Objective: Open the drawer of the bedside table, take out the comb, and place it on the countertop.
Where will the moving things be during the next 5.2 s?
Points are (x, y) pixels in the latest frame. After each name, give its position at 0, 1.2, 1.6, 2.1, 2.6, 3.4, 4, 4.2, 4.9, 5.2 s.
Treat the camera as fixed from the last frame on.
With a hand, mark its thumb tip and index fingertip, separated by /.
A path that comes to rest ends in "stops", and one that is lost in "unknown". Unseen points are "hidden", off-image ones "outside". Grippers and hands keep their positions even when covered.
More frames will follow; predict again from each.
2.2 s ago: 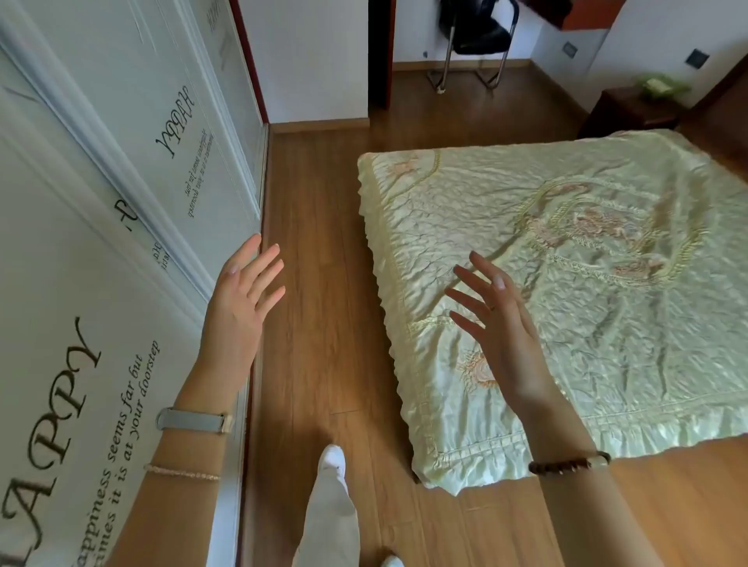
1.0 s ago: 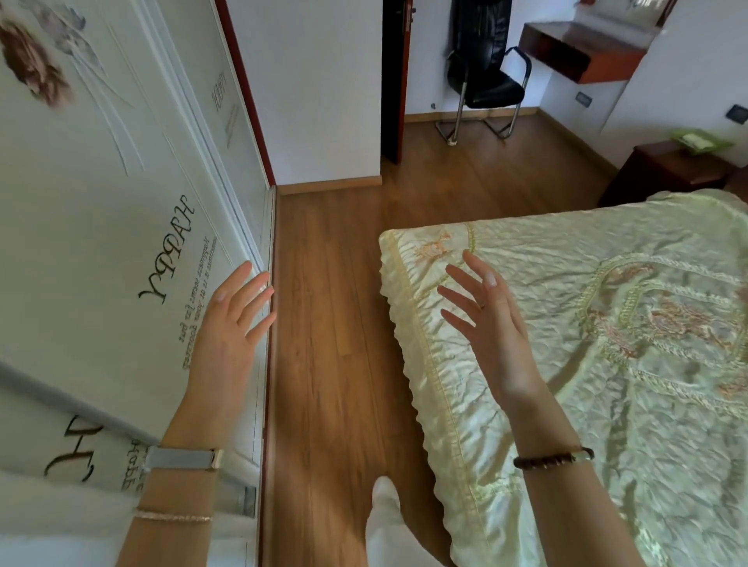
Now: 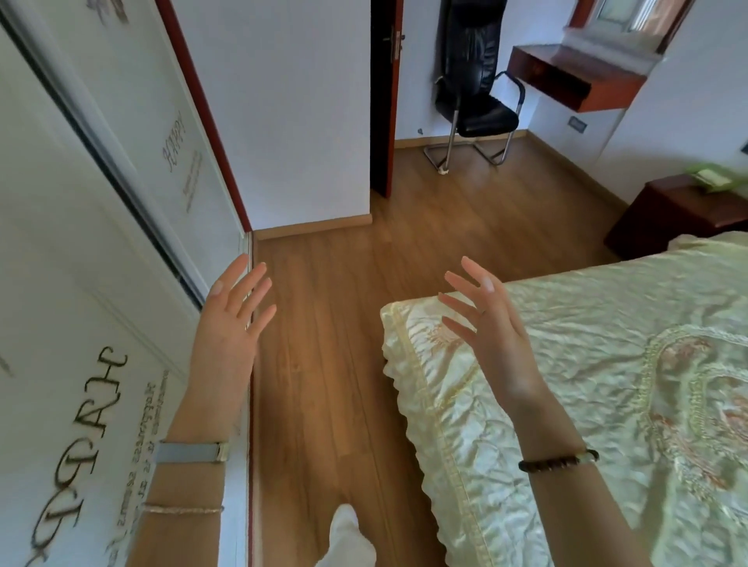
left hand: (224, 286)/(250, 259) (261, 98)/(274, 100) (275, 89)/(289, 87) (297, 55)/(312, 58) (341, 54)/(355, 60) (438, 44)/(450, 49) (509, 42)/(521, 48) (529, 39)/(541, 44) (588, 51)/(599, 56) (621, 54)/(632, 59)
right hand: (486, 278)/(464, 258) (390, 100)/(386, 102) (389, 90)/(387, 92) (382, 59)/(387, 65) (413, 70)/(418, 74) (490, 61)/(496, 64) (553, 59)/(560, 66) (572, 52)/(580, 60) (639, 55)/(644, 66) (682, 58)/(685, 69)

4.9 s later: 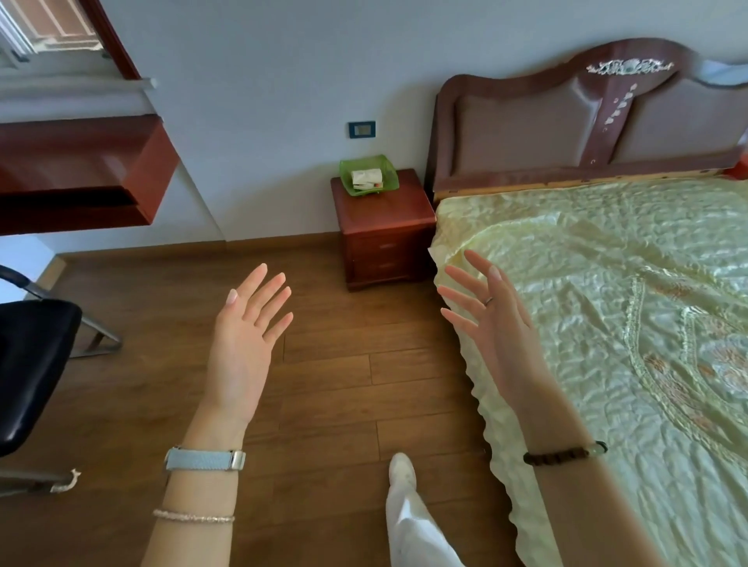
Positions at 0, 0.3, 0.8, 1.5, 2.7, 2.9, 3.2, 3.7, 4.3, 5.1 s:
left hand: (240, 283)/(272, 260) (282, 201)/(304, 190) (304, 155)/(320, 149) (326, 109)/(336, 111) (370, 238)/(371, 230) (372, 244)/(373, 236) (374, 251)/(376, 242) (373, 255)/(374, 243) (375, 256)/(375, 243) (378, 251)/(376, 245)
right hand: (489, 260)/(464, 244) (476, 169)/(458, 170) (453, 140)/(440, 143) (418, 114)/(411, 114) (399, 233)/(396, 232) (396, 239)/(392, 240) (395, 242)/(391, 245) (394, 243)/(388, 246) (394, 247)/(388, 251) (391, 250)/(392, 242)

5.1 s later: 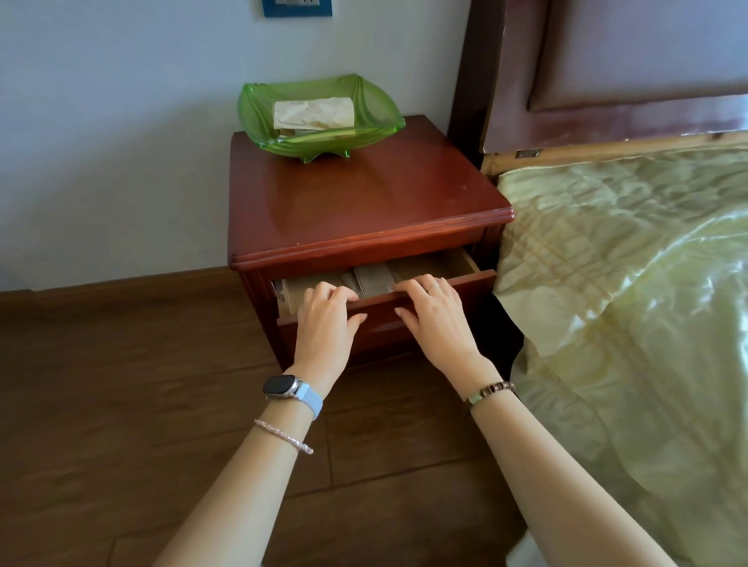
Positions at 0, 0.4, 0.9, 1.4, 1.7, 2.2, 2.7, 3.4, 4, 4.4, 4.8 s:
white plastic comb: hidden hidden (394, 323) (394, 323) (394, 323) (392, 318) (397, 270) (338, 214) stops
left hand: (362, 312)/(353, 295) (361, 322)/(360, 313) (368, 345)/(366, 333) (354, 310)/(354, 308) (355, 325)/(352, 314) (363, 336)/(355, 321) (355, 280)/(352, 277) (295, 218)/(294, 215) (301, 220)/(290, 209) (296, 229)/(288, 212) (352, 329)/(349, 313)
right hand: (399, 307)/(400, 284) (402, 317)/(405, 303) (409, 338)/(411, 325) (418, 299)/(416, 296) (419, 314)/(414, 309) (414, 318)/(412, 309) (417, 276)/(416, 262) (358, 219)/(356, 215) (362, 215)/(355, 208) (376, 212)/(369, 201) (408, 302)/(404, 294)

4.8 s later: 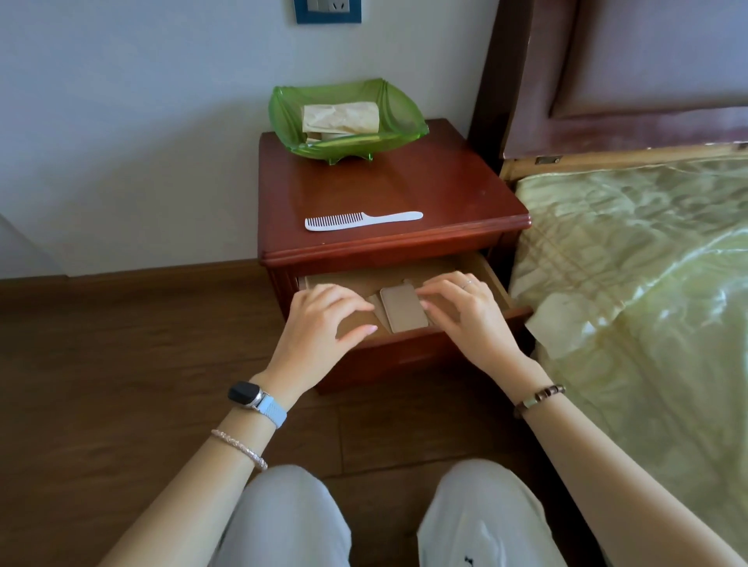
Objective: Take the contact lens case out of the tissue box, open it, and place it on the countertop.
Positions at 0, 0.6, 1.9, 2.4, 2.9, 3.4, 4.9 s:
left hand: (372, 326)/(369, 310) (358, 349)/(363, 322) (348, 334)/(354, 301) (356, 319)/(351, 278) (352, 309)/(349, 275) (326, 207)/(330, 190) outside
right hand: (426, 303)/(422, 294) (439, 333)/(449, 308) (424, 331)/(430, 292) (411, 312)/(420, 269) (411, 301)/(418, 263) (442, 197)/(439, 186) outside

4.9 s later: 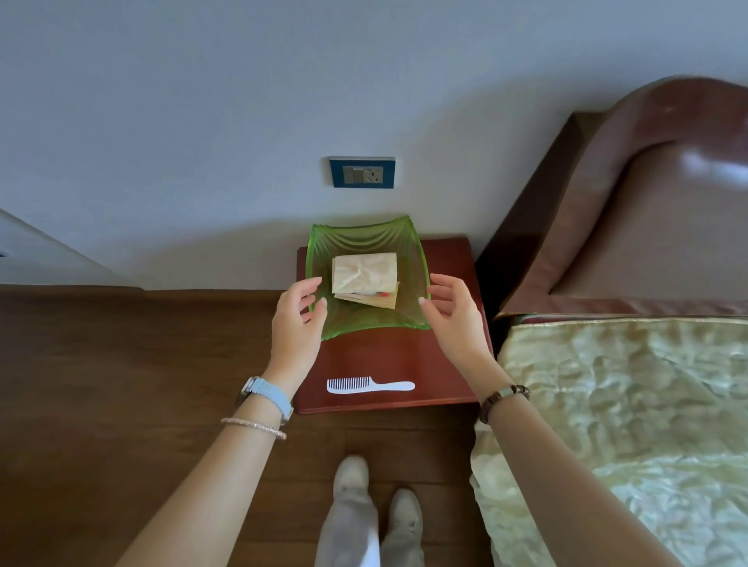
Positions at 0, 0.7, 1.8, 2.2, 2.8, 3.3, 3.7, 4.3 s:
folded beige tissue: (365, 276) (365, 277) (367, 251) stops
round white contact lens case: hidden hidden (360, 261) (359, 263) (357, 259) (373, 268) (384, 306) (384, 318)
left hand: (321, 299)/(321, 278) (337, 287)/(336, 267) (331, 228)/(334, 203) (336, 267)/(338, 241) (345, 279)/(343, 250) (380, 294)/(368, 259) (395, 314)/(386, 285) (379, 312)/(399, 307)
right hand: (422, 297)/(431, 276) (387, 284)/(394, 265) (387, 231)/(385, 205) (360, 277)/(368, 253) (350, 274)/(364, 249) (368, 282)/(375, 265) (400, 313)/(389, 298) (389, 332)/(380, 304)

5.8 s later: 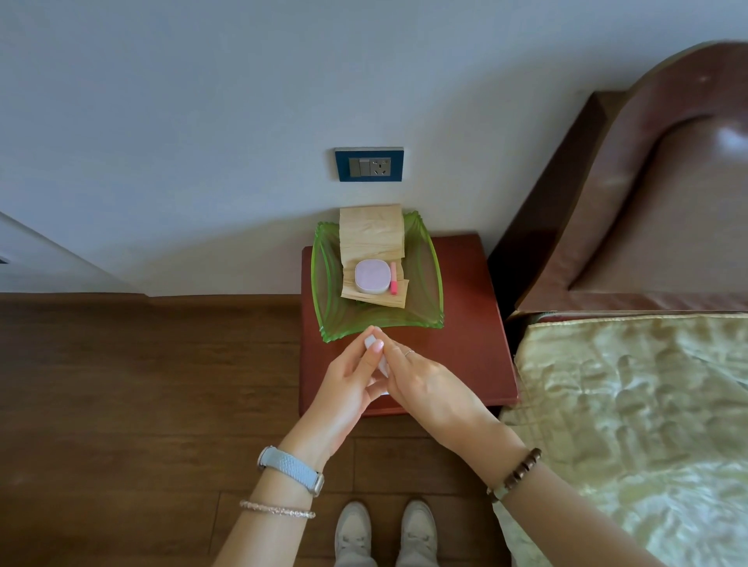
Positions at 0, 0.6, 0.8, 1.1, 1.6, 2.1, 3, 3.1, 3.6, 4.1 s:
round white contact lens case: (379, 355) (375, 370) (381, 377) (391, 382) (394, 375) (387, 373) (344, 361) (344, 360) (342, 359) (344, 348)
left hand: (382, 343)/(397, 341) (378, 358)/(396, 348) (379, 364)/(401, 369) (382, 373)/(397, 359) (385, 359)/(412, 359) (374, 357)/(391, 366) (333, 371)/(324, 349) (334, 374)/(325, 350) (331, 373)/(322, 351) (327, 309)/(327, 290)
right hand: (394, 388)/(381, 357) (386, 409)/(372, 376) (375, 396)/(371, 356) (383, 392)/(377, 358) (395, 379)/(388, 345) (400, 369)/(396, 348) (348, 359)/(352, 342) (348, 358)/(352, 341) (351, 358)/(359, 338) (374, 300)/(381, 282)

